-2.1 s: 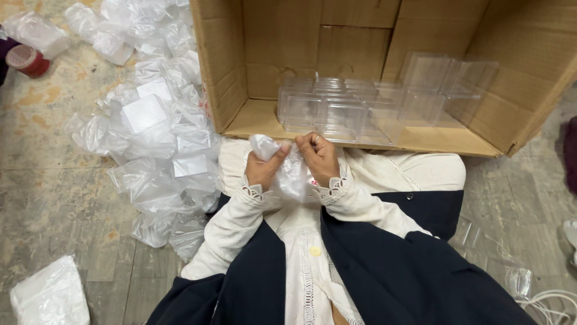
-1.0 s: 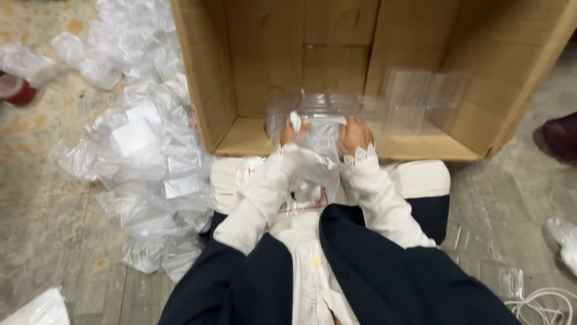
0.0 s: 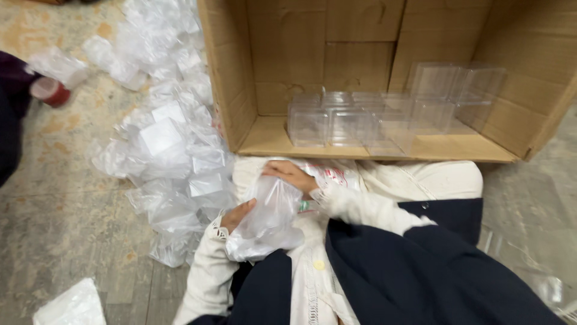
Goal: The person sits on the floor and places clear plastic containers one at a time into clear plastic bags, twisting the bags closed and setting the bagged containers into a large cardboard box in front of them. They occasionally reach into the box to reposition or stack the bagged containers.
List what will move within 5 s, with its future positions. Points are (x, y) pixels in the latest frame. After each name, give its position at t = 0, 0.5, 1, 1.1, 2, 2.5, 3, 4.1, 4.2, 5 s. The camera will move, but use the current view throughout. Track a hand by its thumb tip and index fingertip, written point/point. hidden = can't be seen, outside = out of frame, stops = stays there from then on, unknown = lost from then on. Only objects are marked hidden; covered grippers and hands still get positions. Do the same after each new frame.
bunch of clear plastic bags: (248, 242) (168, 220) (250, 166) (274, 159) (303, 170) (294, 131) (312, 170) (159, 213) (149, 231) (236, 179)
clear plastic bag: (270, 208) (151, 172) hidden hidden hidden hidden hidden hidden hidden hidden
clear plastic container: (269, 212) (150, 171) hidden hidden hidden hidden hidden hidden hidden hidden
clear plastic bag: hidden hidden hidden hidden (315, 179) (321, 149) (310, 132) hidden hidden hidden
clear plastic container: (308, 127) (308, 127) (308, 127) (308, 127) (308, 127) (308, 127) (326, 142) hidden hidden hidden
clear plastic container: (433, 81) (433, 81) (433, 81) (433, 81) (433, 81) (433, 81) (433, 81) (427, 82) (424, 85) (412, 50)
left hand: (252, 225)/(251, 199) (161, 176)/(153, 181) (244, 150)/(248, 146) (275, 147)/(272, 141) (305, 152)/(307, 159) (303, 135)/(302, 134) (311, 139)/(311, 134) (143, 186)/(144, 197) (140, 196)/(141, 209) (244, 162)/(239, 162)
right hand: (266, 179)/(262, 179) (368, 139)/(405, 112) (315, 140)/(336, 111) (313, 147)/(324, 121) (323, 146)/(322, 152) (361, 132)/(361, 129) (346, 134)/(347, 138) (435, 91)/(437, 70) (432, 90)/(438, 83) (405, 79)/(419, 33)

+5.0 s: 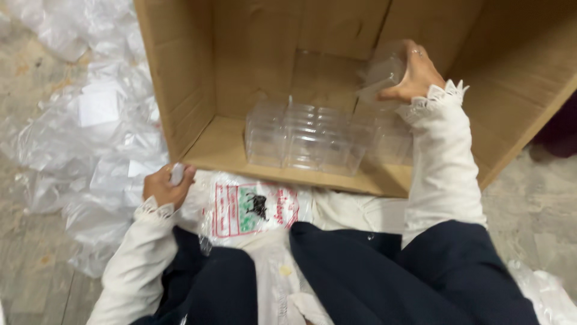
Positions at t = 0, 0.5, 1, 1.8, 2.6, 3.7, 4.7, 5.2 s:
bunch of clear plastic bags: (183, 185) (244, 159) (245, 165) (236, 166) (235, 171) (231, 176) (207, 201) (224, 138)
clear plastic container: (383, 79) (267, 163) (267, 162) (266, 159) (263, 156) stops
clear plastic bag: hidden hidden hidden hidden hidden hidden (241, 208) (254, 174)
clear plastic container: (392, 143) (392, 143) (392, 143) (392, 143) (374, 131) hidden hidden hidden
left hand: (194, 168)/(189, 166) (263, 175)/(247, 145) (264, 171)/(251, 155) (255, 171)/(245, 161) (254, 176)/(243, 160) (234, 158)/(242, 151) (211, 198)/(223, 176) (235, 136)/(234, 149)
right hand: (374, 104)/(394, 59) (270, 171)/(275, 139) (278, 200)/(289, 183) (320, 152)/(326, 128) (361, 126)/(368, 112) (317, 170)/(329, 149) (277, 181)/(279, 185) (282, 147)/(284, 151)

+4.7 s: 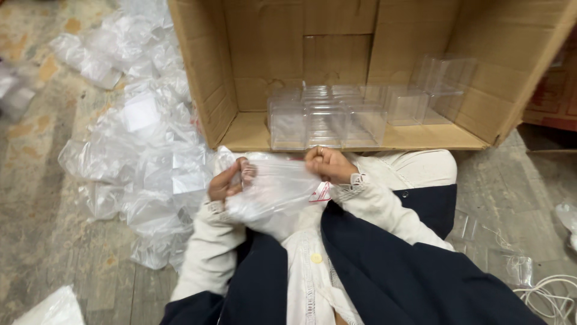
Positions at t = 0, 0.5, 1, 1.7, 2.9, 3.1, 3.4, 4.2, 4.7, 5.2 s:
bunch of clear plastic bags: (243, 185) (248, 132) (238, 232) (172, 165) (275, 168) (281, 172) (264, 175) (229, 168) (230, 211) (167, 156)
clear plastic container: (288, 129) (285, 138) (256, 207) hidden hidden hidden hidden hidden hidden hidden
clear plastic bag: (275, 188) (281, 161) (257, 202) hidden hidden hidden hidden hidden hidden hidden
clear plastic bag: hidden hidden hidden hidden (294, 182) (295, 183) (293, 192) (259, 181) (226, 155) hidden
clear plastic container: (325, 126) (325, 126) (325, 126) (325, 126) (325, 126) (325, 126) (325, 126) (257, 174) (219, 153) hidden
left hand: (247, 182)/(255, 160) (258, 128)/(259, 142) (240, 202)/(242, 191) (165, 143)/(153, 144) (280, 150)/(281, 156) (275, 156)/(281, 163) (277, 166)/(279, 167) (245, 157)/(250, 161) (214, 171)/(214, 180) (166, 131)/(168, 129)
right hand: (305, 158)/(307, 162) (304, 129)/(306, 134) (252, 164)/(254, 168) (244, 160)/(247, 152) (293, 145)/(294, 148) (302, 144)/(302, 154) (327, 164)/(326, 156) (285, 155)/(284, 157) (235, 179)/(240, 180) (249, 161)/(253, 158)

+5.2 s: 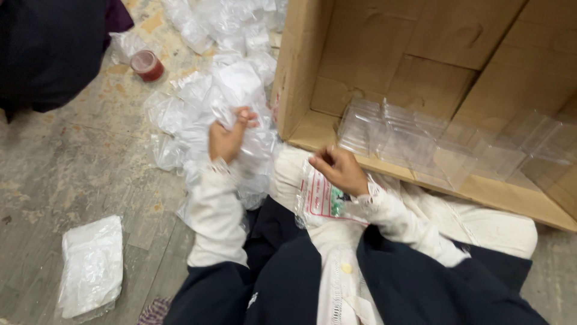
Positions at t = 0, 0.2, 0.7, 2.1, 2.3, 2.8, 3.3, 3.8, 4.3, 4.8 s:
bunch of clear plastic bags: (239, 134) (284, 150) (330, 169) (320, 209) (300, 225) (204, 138) (235, 230) (234, 194) (257, 208) (252, 167)
pile of bagged containers: (216, 126) (216, 126) (216, 126) (216, 126) (216, 126) (216, 126) (221, 148) (200, 121) (191, 108) (187, 103)
clear plastic bag: hidden hidden (342, 189) (348, 199) (327, 195) hidden hidden hidden hidden hidden
clear plastic container: (403, 146) (403, 146) (403, 146) (353, 202) (329, 196) hidden hidden hidden hidden hidden
left hand: (247, 111)/(247, 109) (284, 135)/(287, 127) (341, 156)/(339, 156) (331, 186)/(336, 185) (302, 188)/(304, 189) (220, 129)/(196, 133) (257, 232)/(233, 210) (238, 169)/(202, 177) (264, 191)/(245, 188) (248, 139)/(237, 141)
right hand: (311, 162)/(315, 160) (305, 154)/(304, 138) (357, 158)/(355, 160) (367, 168)/(358, 165) (318, 170)/(317, 170) (276, 195)/(283, 174) (253, 152)/(282, 158) (218, 113)/(256, 121) (240, 166)/(247, 145) (311, 181)/(308, 168)

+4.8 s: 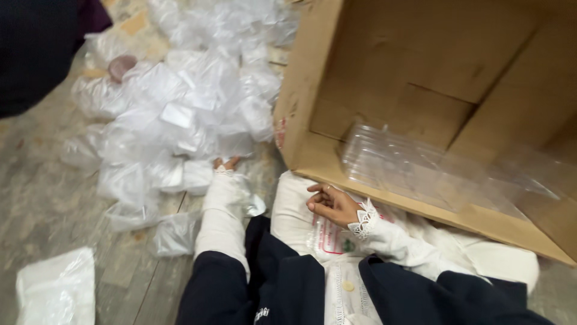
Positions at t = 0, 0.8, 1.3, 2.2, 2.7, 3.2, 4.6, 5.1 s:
bunch of clear plastic bags: (243, 185) (336, 182) (350, 213) (330, 133) (269, 193) (244, 183) (341, 193) (345, 205)
clear plastic bag: hidden hidden (361, 237) (344, 172) (297, 213) (233, 129) hidden hidden
clear plastic container: hidden (381, 171) (381, 171) (356, 154) (299, 215) (234, 129) hidden hidden
left hand: (241, 156)/(227, 157) (335, 161)/(342, 150) (369, 206)/(366, 201) (347, 135)/(339, 137) (285, 186)/(285, 183) (239, 141)/(235, 146) (356, 186)/(349, 188) (359, 190)/(354, 194)
right hand: (313, 207)/(309, 192) (368, 206)/(376, 180) (378, 205)/(374, 206) (373, 153)/(375, 157) (321, 193)/(326, 205) (297, 202)/(298, 201) (368, 193)/(367, 191) (374, 196)/(371, 195)

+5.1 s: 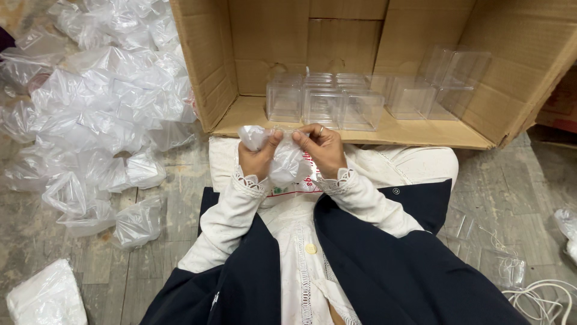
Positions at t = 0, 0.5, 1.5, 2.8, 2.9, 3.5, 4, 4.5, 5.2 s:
bunch of clear plastic bags: (272, 152) (249, 154) (216, 181) (249, 142) (265, 139) (280, 145) (299, 165) (328, 94) (266, 220)
clear plastic bag: (288, 164) (291, 178) (245, 183) hidden hidden hidden hidden hidden hidden
clear plastic container: (284, 104) (284, 104) (247, 180) hidden hidden hidden hidden hidden hidden
clear plastic bag: hidden hidden hidden hidden hidden (296, 161) (311, 177) (346, 119) (293, 196)
clear plastic container: (361, 111) (361, 111) (361, 111) (361, 111) (361, 111) (361, 111) (361, 111) (358, 111) (298, 193)
left hand: (278, 134)/(278, 140) (268, 152)/(278, 155) (234, 171)/(245, 174) (238, 122)/(248, 117) (256, 118)/(265, 118) (291, 134)/(286, 135) (298, 144)/(304, 152) (347, 107)/(346, 104) (263, 209)/(268, 210)
right hand: (297, 136)/(296, 137) (322, 151)/(318, 150) (263, 153)/(266, 154) (278, 156)/(286, 128) (280, 162)/(290, 127) (308, 129)/(307, 134) (328, 139)/(325, 145) (381, 94)/(382, 104) (284, 152)/(288, 153)

